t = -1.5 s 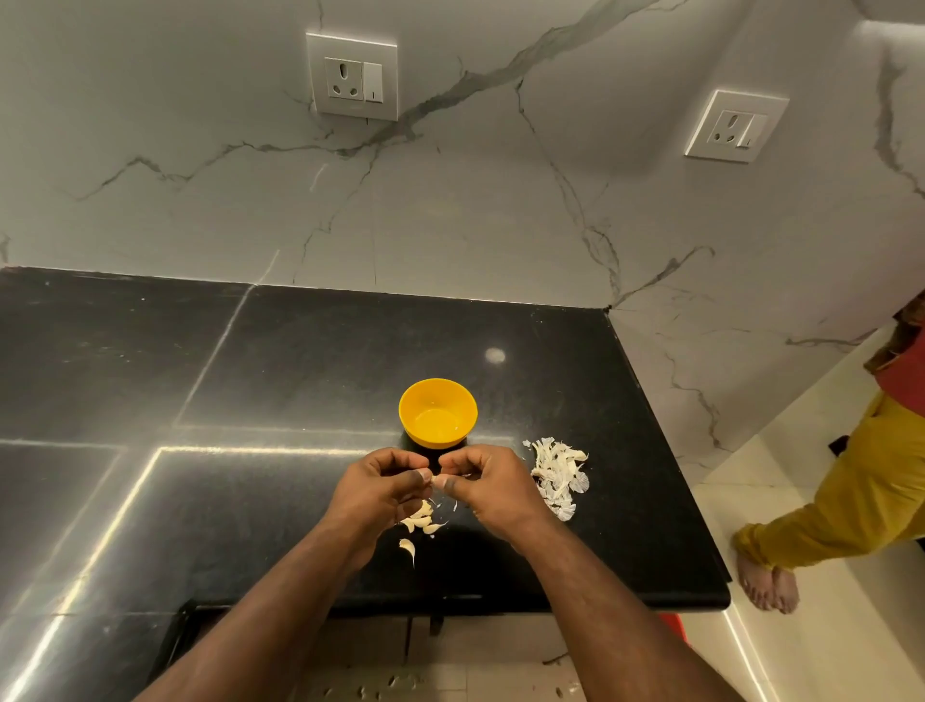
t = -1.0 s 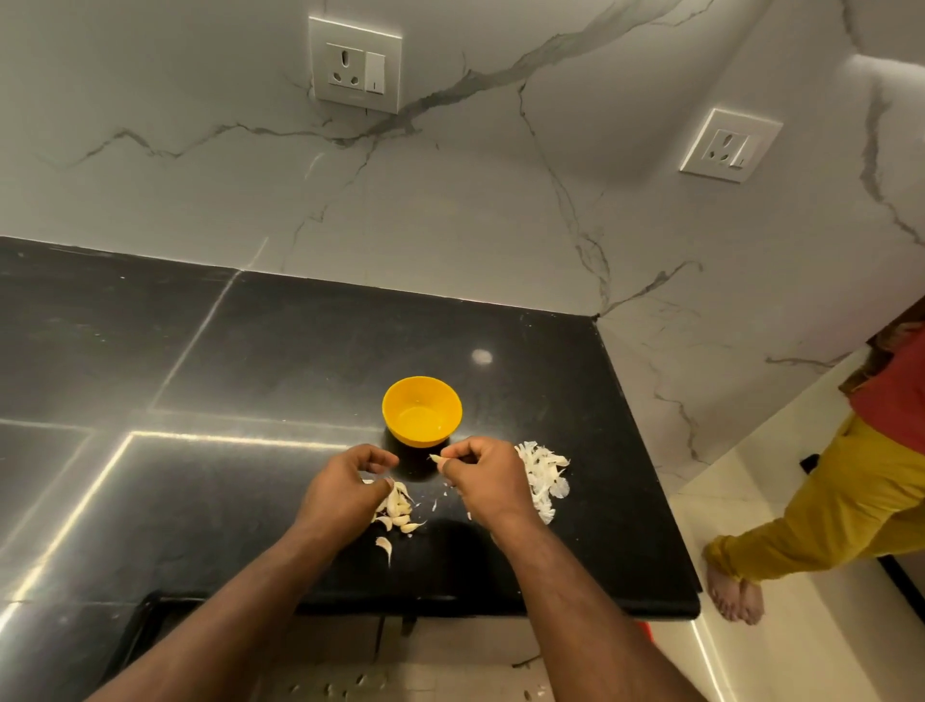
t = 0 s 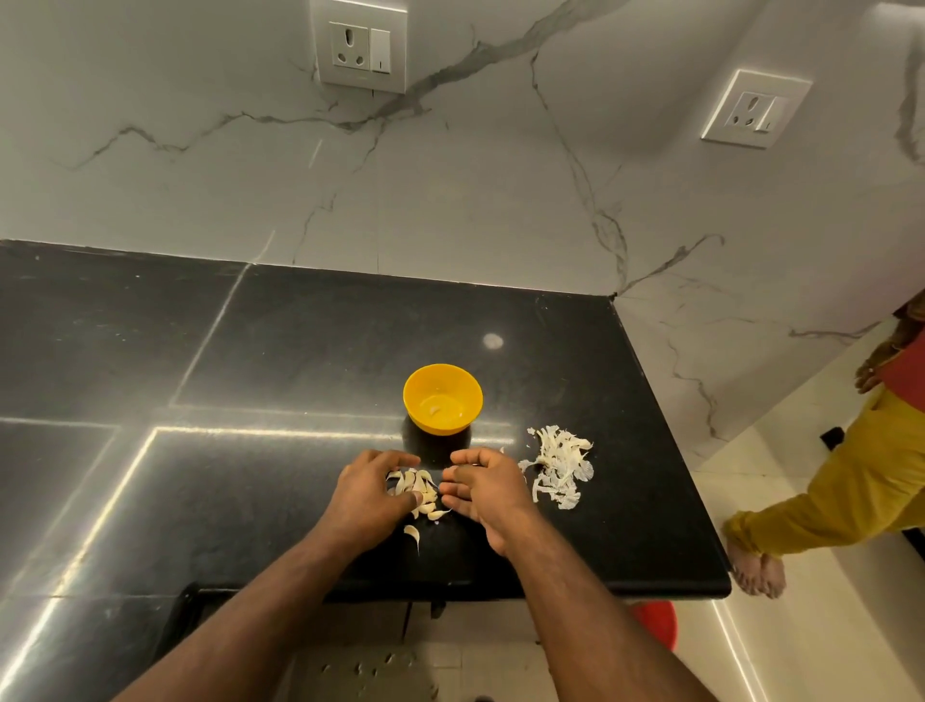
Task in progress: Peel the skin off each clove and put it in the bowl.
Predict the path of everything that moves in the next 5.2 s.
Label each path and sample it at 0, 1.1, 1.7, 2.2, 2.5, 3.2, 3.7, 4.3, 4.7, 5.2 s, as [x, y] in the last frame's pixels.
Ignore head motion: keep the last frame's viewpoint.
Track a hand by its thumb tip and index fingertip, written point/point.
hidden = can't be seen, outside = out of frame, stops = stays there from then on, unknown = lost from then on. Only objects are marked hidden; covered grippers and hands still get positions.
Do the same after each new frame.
left hand: [418, 492]/[419, 456] [411, 477]/[414, 452] [422, 523]/[415, 460] [411, 515]/[406, 489] [416, 515]/[415, 502] [399, 488]/[407, 471] [395, 485]/[404, 466] [408, 480]/[411, 465] [406, 477]/[408, 465] [409, 472]/[413, 472]
right hand: [455, 471]/[453, 458] [452, 472]/[445, 464] [434, 502]/[437, 498] [435, 518]/[439, 498] [432, 516]/[433, 507] [437, 491]/[436, 490] [432, 473]/[414, 461] [415, 473]/[409, 467] [422, 476]/[415, 465] [422, 471]/[418, 464]

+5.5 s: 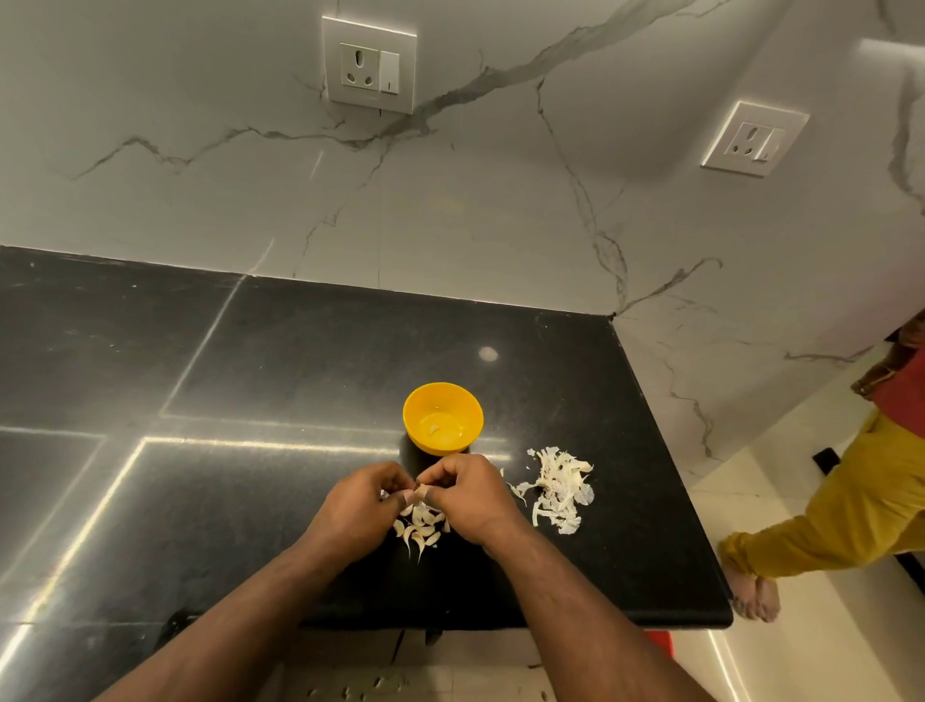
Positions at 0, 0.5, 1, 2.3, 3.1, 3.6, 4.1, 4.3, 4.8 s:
pale garlic clove: [419, 492] [439, 489] [453, 474] [465, 467] [469, 467] stops
left hand: [414, 490]/[415, 492] [447, 489]/[448, 480] [455, 480]/[454, 471] [456, 464]/[472, 480] [457, 464]/[465, 465] [468, 477]/[471, 467] [473, 478]/[477, 472] stops
right hand: [417, 490]/[418, 485] [440, 479]/[441, 481] [460, 484]/[452, 469] [472, 469]/[463, 465] [474, 472]/[471, 457] [481, 476]/[474, 458] [479, 470]/[472, 450] [481, 470]/[470, 450] [481, 478]/[480, 453]

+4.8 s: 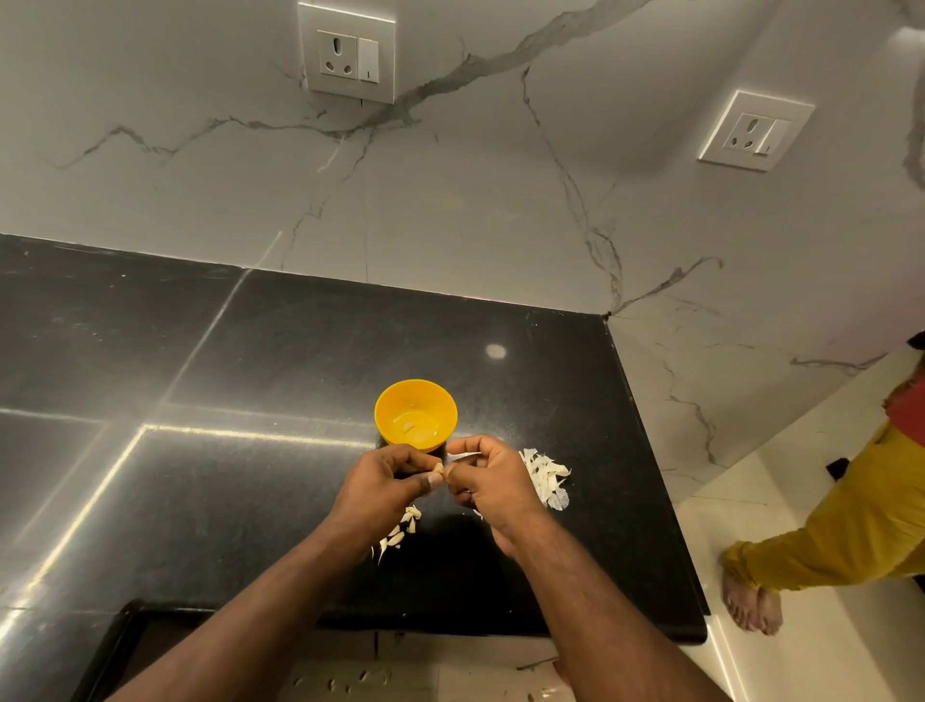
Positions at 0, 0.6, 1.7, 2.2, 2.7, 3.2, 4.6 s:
left hand: [440, 478]/[440, 469] [436, 469]/[442, 485] [430, 470]/[435, 476] [430, 467]/[434, 473] [429, 467]/[435, 469] [430, 471]/[436, 470] [431, 461]/[435, 472]
right hand: [445, 479]/[446, 453] [440, 476]/[433, 453] [435, 465]/[435, 451] [443, 466]/[439, 451] [445, 463]/[442, 448] [450, 469]/[442, 449] [451, 444]/[442, 444]

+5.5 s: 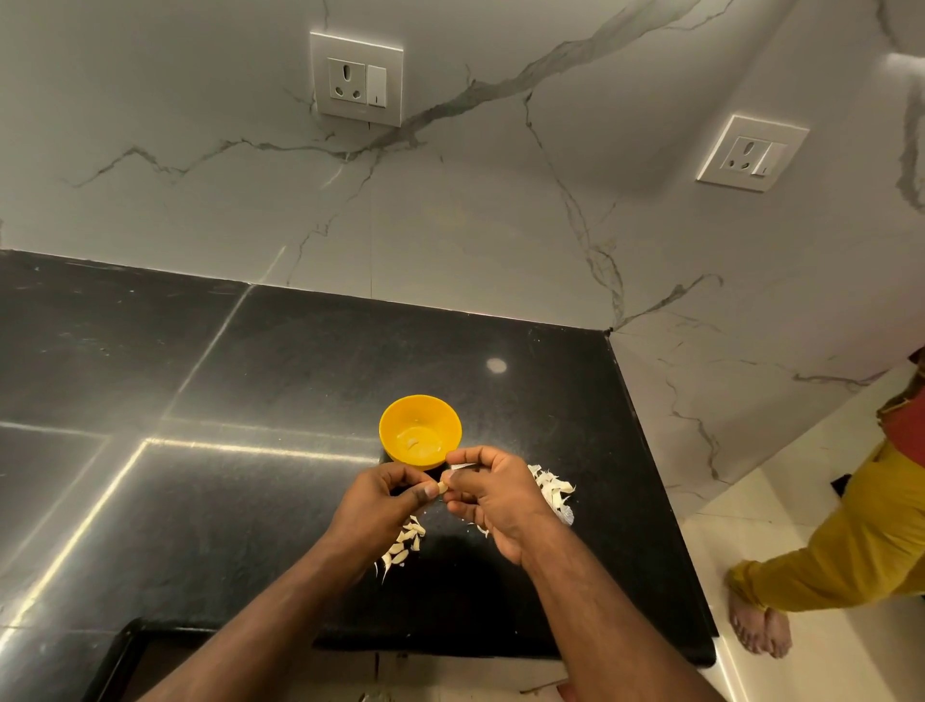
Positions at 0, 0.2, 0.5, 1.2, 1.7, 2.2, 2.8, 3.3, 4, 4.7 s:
pale garlic clove: [441, 488] [437, 486] [434, 487] [434, 488] [435, 487] [430, 481] [431, 488] [430, 490] [422, 480] [427, 483]
left hand: [434, 486]/[437, 492] [428, 484]/[435, 487] [423, 483]/[433, 484] [424, 483]/[432, 479] [441, 497]/[440, 482] [427, 486]/[437, 479] [429, 492]/[431, 488] [426, 495]/[428, 489] [418, 482]/[419, 479] [425, 485]/[428, 483]
right hand: [444, 478]/[447, 462] [441, 482]/[442, 463] [442, 484]/[442, 461] [445, 491]/[442, 464] [445, 488]/[444, 457] [474, 490]/[459, 497] [436, 482]/[437, 468] [441, 489]/[436, 466] [468, 492]/[450, 479] [432, 486]/[431, 489]

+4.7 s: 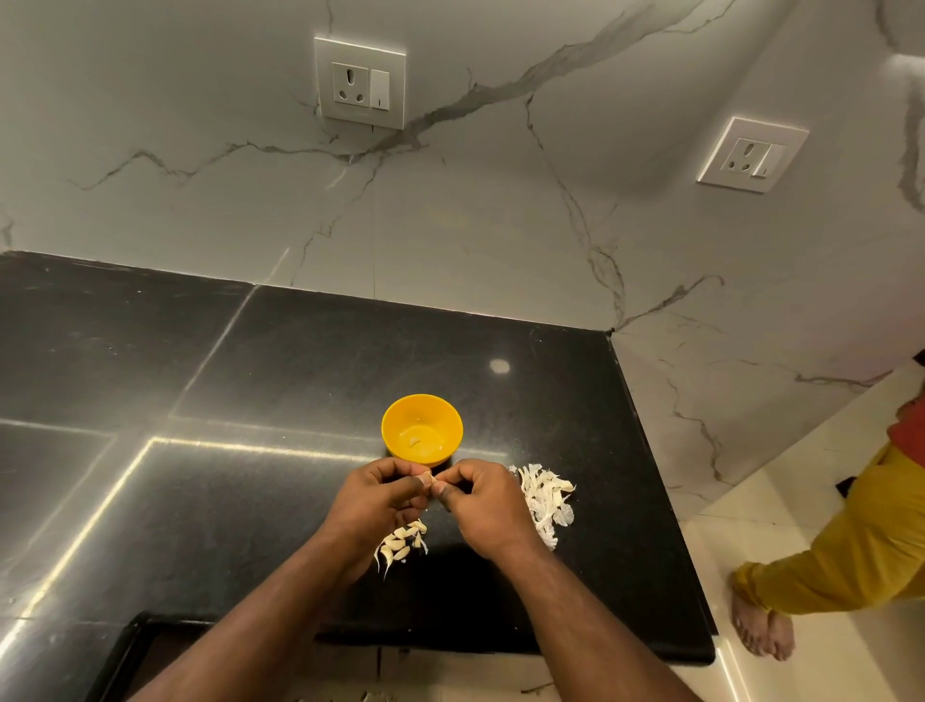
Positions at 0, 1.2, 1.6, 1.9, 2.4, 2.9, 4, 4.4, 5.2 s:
right hand: [433, 483]/[432, 486] [434, 480]/[431, 467] [437, 479]/[426, 459] [441, 474]/[430, 452] [431, 484]/[434, 459] [432, 476]/[427, 455] [483, 492]/[463, 489] [427, 490]/[419, 480] [433, 475]/[432, 465]

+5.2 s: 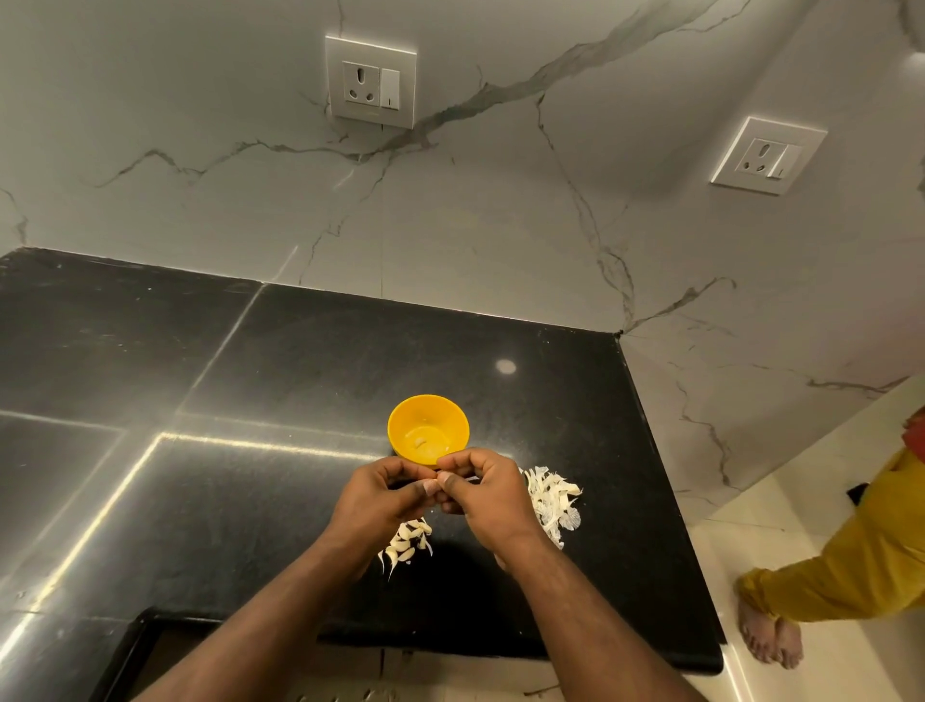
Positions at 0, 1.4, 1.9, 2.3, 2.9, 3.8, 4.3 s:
left hand: [433, 485]/[437, 483] [426, 486]/[432, 483] [421, 486]/[431, 485] [424, 489]/[433, 485] [429, 494]/[436, 478] [435, 509]/[437, 492] [430, 485]/[434, 480]
right hand: [439, 477]/[438, 467] [440, 483]/[434, 482] [434, 478]/[428, 494] [437, 486]/[429, 494] [453, 487]/[447, 493] [441, 506]/[445, 490] [436, 494]/[445, 476]

